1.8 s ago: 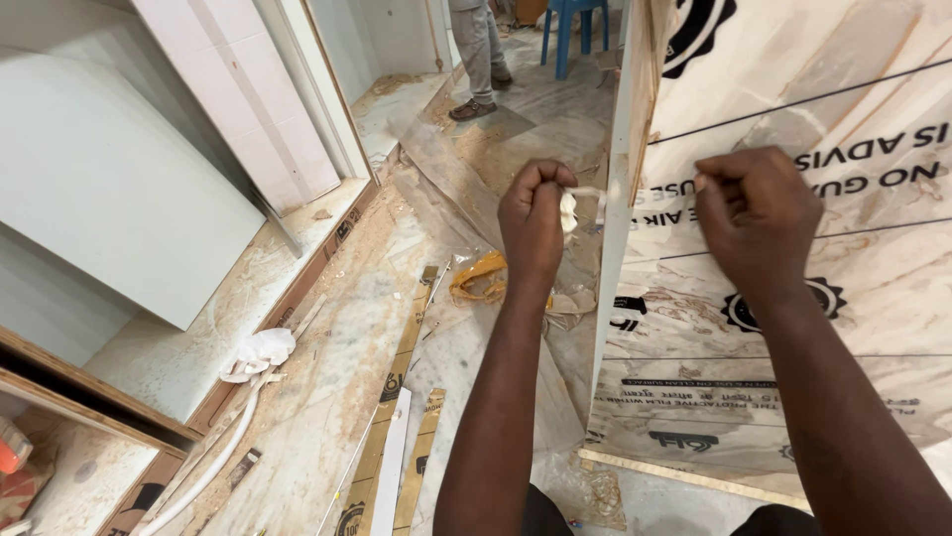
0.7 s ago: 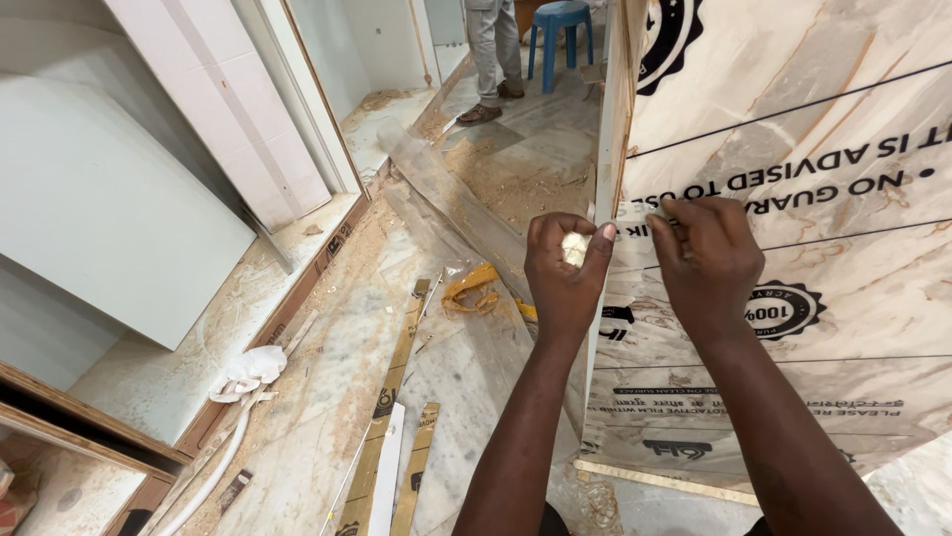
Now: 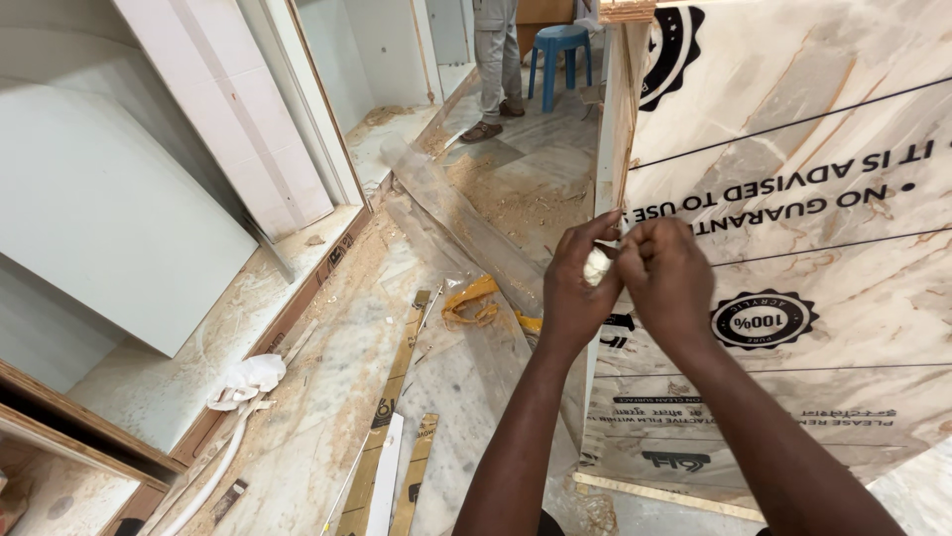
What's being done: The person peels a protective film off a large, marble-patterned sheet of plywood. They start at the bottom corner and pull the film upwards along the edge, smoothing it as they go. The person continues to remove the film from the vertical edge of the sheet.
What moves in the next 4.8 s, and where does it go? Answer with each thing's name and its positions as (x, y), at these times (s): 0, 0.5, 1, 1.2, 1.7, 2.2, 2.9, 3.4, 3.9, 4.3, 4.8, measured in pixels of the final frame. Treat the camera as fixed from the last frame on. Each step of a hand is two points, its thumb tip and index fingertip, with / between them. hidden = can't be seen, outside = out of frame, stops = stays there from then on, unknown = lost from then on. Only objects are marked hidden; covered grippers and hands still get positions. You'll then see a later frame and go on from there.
crumpled wad of white masking tape: (595, 266) (560, 257) (577, 290) (575, 298) (577, 305) (578, 306) (582, 319) (591, 325) (548, 316) (549, 330) (563, 324)
left hand: (620, 259)/(613, 219) (584, 241)/(577, 238) (566, 269)/(583, 264) (563, 272)/(576, 269) (562, 282)/(569, 280) (558, 292)/(571, 290) (575, 287)/(575, 303) (582, 284)/(584, 288) (538, 258)/(550, 239) (551, 283)/(543, 294) (555, 281)/(553, 277)
right hand: (628, 242)/(641, 244) (673, 248)/(681, 238) (655, 259)/(662, 251) (655, 260)/(659, 256) (651, 259)/(659, 262) (645, 272)/(654, 274) (621, 311)/(619, 301) (648, 267)/(658, 270) (549, 276)/(559, 274) (554, 326)/(548, 310) (612, 324)/(620, 317)

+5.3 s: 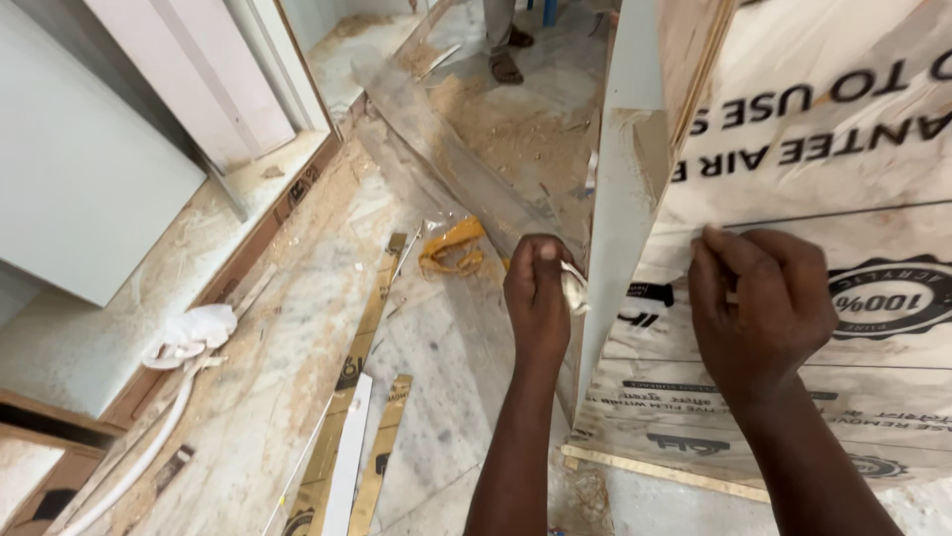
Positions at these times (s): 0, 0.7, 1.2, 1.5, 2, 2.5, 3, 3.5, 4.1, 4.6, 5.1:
crumpled wad of white masking tape: (573, 290) (601, 293) (610, 300) (585, 296) (595, 286) (559, 292) (576, 294) (575, 283) (584, 307) (584, 299) (614, 279)
left hand: (545, 243)/(560, 252) (633, 271)/(631, 238) (635, 285)/(624, 244) (612, 274)/(610, 251) (570, 229)/(573, 226) (529, 247)/(548, 241) (563, 255)/(571, 252) (584, 260)/(581, 229) (622, 311)/(619, 263) (603, 265)/(598, 262) (594, 241)/(597, 247)
right hand: (699, 239)/(713, 236) (692, 242)/(710, 254) (637, 271)/(655, 277) (601, 298)/(612, 295) (666, 294)/(677, 287) (668, 288)/(677, 292) (667, 283)/(678, 284) (664, 277)/(675, 288) (619, 300)/(630, 302) (663, 329)/(666, 320) (661, 343)/(663, 325)

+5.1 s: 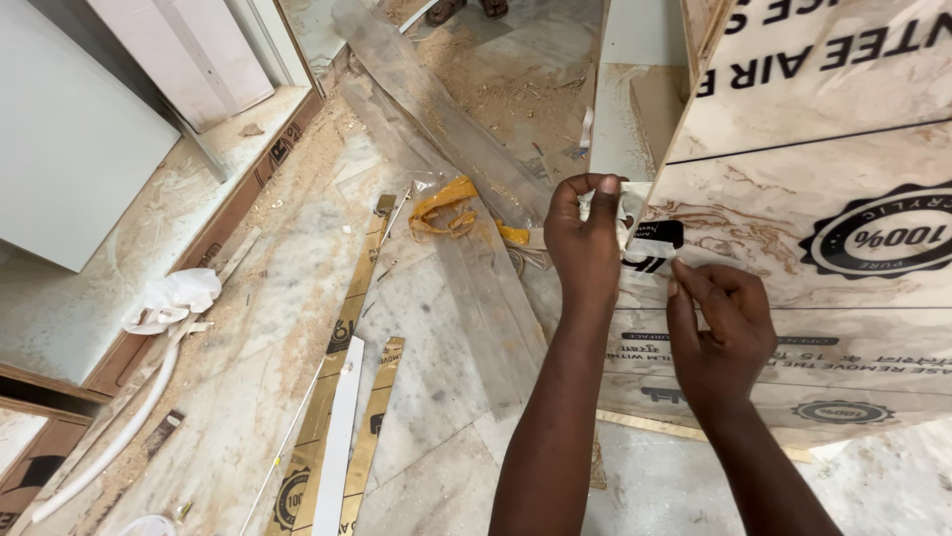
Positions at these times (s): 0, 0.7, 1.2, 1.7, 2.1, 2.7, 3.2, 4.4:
crumpled wad of white masking tape: (622, 220) (561, 240) (548, 259) (566, 256) (550, 247) (587, 260) (635, 265) (558, 261)
left hand: (602, 179)/(603, 186) (545, 206)/(560, 195) (532, 210)/(534, 242) (608, 243)/(579, 255) (590, 234)/(570, 242) (629, 248)/(624, 251) (630, 208)/(636, 228) (541, 221)/(529, 214)
right hand: (673, 285)/(677, 263) (659, 295)/(659, 264) (661, 269)/(672, 271) (675, 258)/(683, 273) (678, 257)/(684, 269) (607, 279)/(624, 284) (609, 439)/(615, 434) (689, 423)/(690, 407)

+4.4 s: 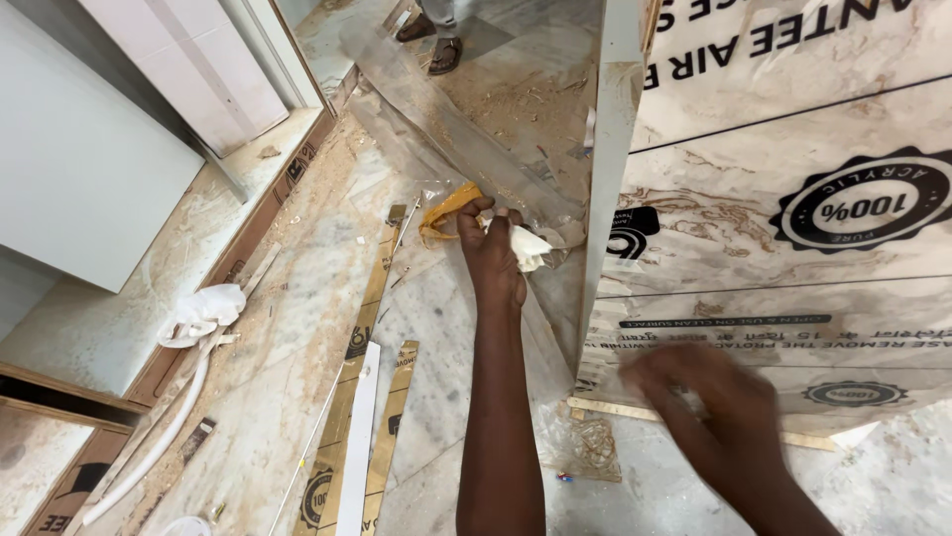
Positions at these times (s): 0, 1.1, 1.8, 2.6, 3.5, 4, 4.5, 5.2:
crumpled wad of white masking tape: (527, 247) (529, 247) (552, 280) (523, 255) (543, 252) (543, 269) (544, 294) (545, 268)
left hand: (504, 211)/(493, 205) (525, 205)/(519, 212) (581, 237)/(580, 246) (508, 213)/(514, 225) (525, 211)/(539, 226) (545, 217)/(540, 229) (577, 262)/(580, 262) (512, 231)/(529, 232)
right hand: (647, 392)/(646, 377) (627, 255)/(633, 255) (574, 273)/(576, 265) (611, 287)/(615, 279) (620, 282)/(624, 287) (621, 277)/(628, 277) (568, 291)/(572, 276) (627, 325)/(629, 311)

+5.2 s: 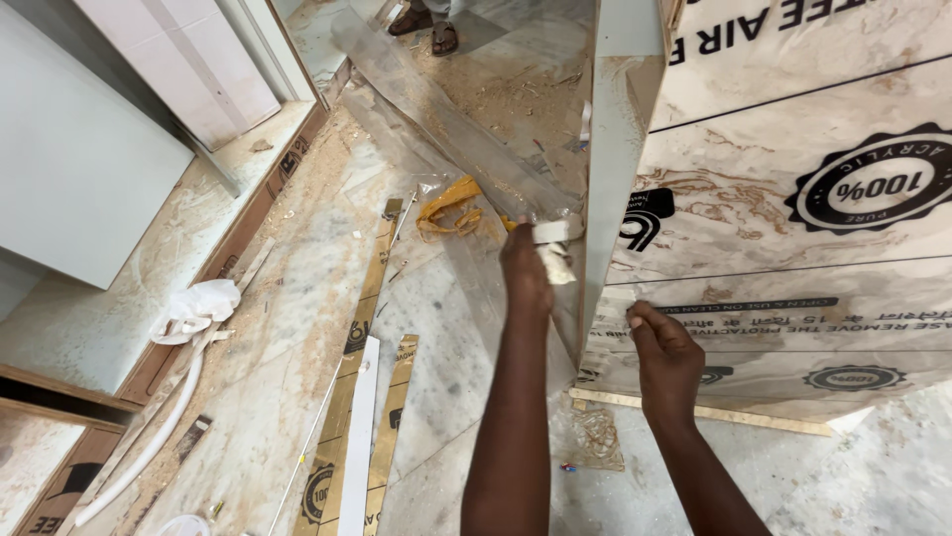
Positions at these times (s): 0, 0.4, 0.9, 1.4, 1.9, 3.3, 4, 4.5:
crumpled wad of white masking tape: (555, 259) (546, 269) (551, 314) (581, 295) (555, 277) (576, 325) (538, 294) (537, 295)
left hand: (524, 219)/(540, 221) (545, 229)/(537, 229) (587, 288)/(586, 284) (580, 252)/(586, 250) (542, 253)/(548, 252) (590, 294)/(589, 295) (526, 269)/(536, 268) (526, 266)/(537, 267)
right hand: (637, 319)/(639, 305) (628, 302)/(628, 306) (577, 315)/(583, 316) (599, 332)/(603, 322) (622, 336)/(624, 322) (583, 347)/(582, 338) (625, 356)/(627, 347) (623, 364)/(630, 347)

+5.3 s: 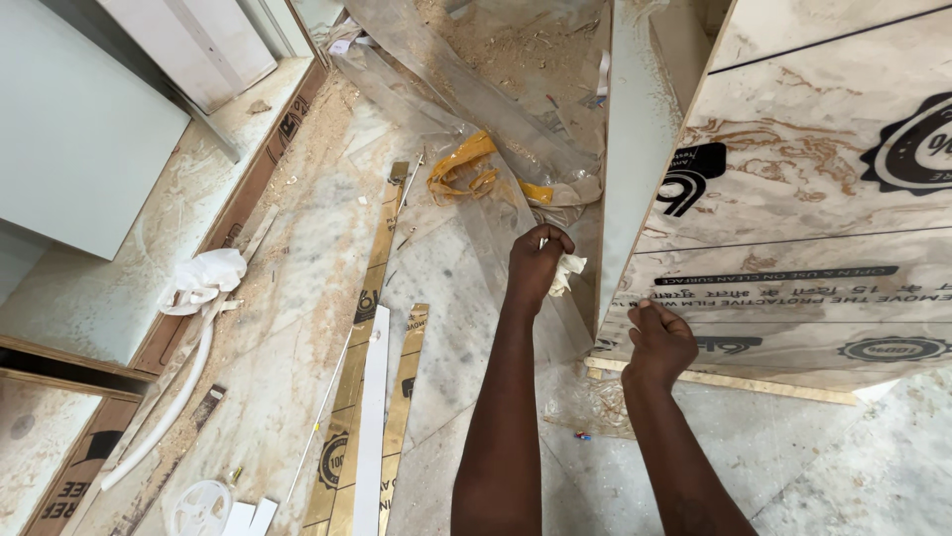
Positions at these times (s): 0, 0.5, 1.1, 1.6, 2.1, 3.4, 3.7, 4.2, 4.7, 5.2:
crumpled wad of white masking tape: (564, 272) (557, 275) (563, 275) (566, 309) (585, 307) (567, 260) (593, 244) (639, 210) (652, 191) (727, 206)
left hand: (557, 246)/(570, 248) (550, 249)/(562, 249) (558, 248)/(569, 250) (585, 282)/(595, 276) (606, 302)/(612, 261) (565, 244)/(575, 241) (607, 209)/(621, 207) (629, 179)/(665, 158) (632, 129)/(638, 108) (663, 128)/(747, 144)
right hand: (645, 302)/(647, 303) (633, 305)/(634, 301) (647, 297)/(646, 301) (594, 314)/(596, 309) (596, 332)/(592, 330) (586, 268)/(603, 246) (621, 231)/(630, 221) (674, 181)/(674, 171) (659, 200)/(696, 131) (736, 222)/(742, 38)

